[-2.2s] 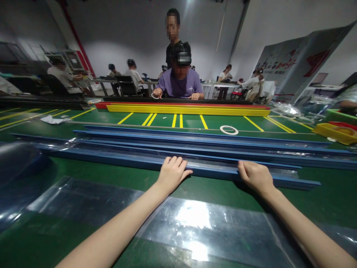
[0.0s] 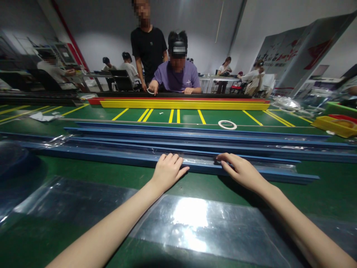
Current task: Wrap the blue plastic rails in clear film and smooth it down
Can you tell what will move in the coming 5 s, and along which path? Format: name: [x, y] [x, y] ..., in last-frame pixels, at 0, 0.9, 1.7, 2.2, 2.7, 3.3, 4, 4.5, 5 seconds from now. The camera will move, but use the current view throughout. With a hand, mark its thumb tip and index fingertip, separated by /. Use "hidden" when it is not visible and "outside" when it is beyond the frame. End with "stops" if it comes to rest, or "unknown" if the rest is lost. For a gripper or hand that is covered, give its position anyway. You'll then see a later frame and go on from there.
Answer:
long blue plastic rail lined with clear film: [166, 159] [163, 158] [158, 158] [158, 158] [175, 160] stops
right hand: [222, 163]/[217, 161] [225, 159]/[227, 164] [200, 157]/[205, 163] [204, 156]/[208, 163] [226, 157]/[229, 164] stops

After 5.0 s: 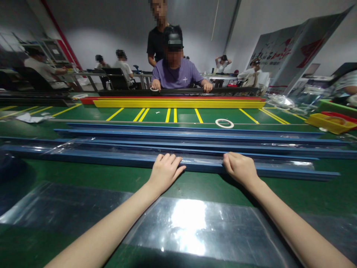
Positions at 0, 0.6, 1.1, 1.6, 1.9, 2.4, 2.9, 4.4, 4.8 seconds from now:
long blue plastic rail lined with clear film: [175, 160] [175, 161] [172, 160] [173, 161] [176, 160] [182, 161] [184, 161] [188, 161] [188, 161]
right hand: [224, 156]/[227, 164] [222, 157]/[226, 165] [218, 156]/[222, 162] [203, 154]/[207, 161] [203, 155]/[207, 161] [214, 157]/[219, 162] [223, 157]/[226, 164] stops

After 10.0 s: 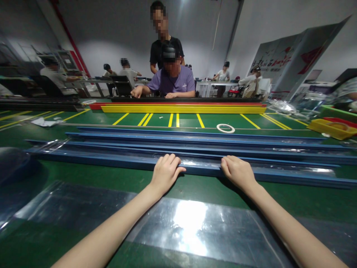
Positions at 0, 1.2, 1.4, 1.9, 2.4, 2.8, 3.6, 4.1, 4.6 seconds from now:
right hand: [222, 160]/[225, 167] [221, 160]/[225, 168] [220, 161]/[224, 168] [206, 159]/[212, 165] [195, 159]/[201, 164] [212, 160]/[218, 166] [220, 160]/[226, 168] stops

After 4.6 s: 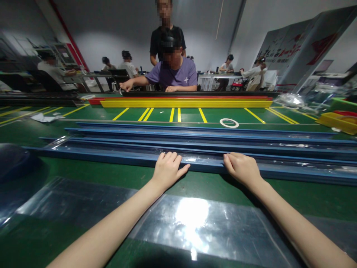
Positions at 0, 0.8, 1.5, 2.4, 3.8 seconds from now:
right hand: [223, 157]/[228, 165] [224, 157]/[229, 165] [223, 157]/[228, 166] [223, 157]/[228, 165] [198, 154]/[202, 160]

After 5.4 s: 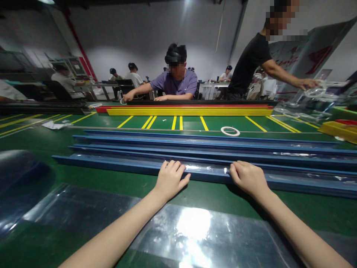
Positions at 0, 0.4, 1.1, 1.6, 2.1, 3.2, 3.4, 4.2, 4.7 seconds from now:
right hand: [230, 166]/[235, 174] [230, 166]/[234, 174] [230, 166]/[235, 174] [230, 166]/[235, 174] [230, 166]/[235, 174] [230, 166]/[235, 174] [229, 167]/[234, 175] [225, 165]/[230, 174] [200, 161]/[206, 169]

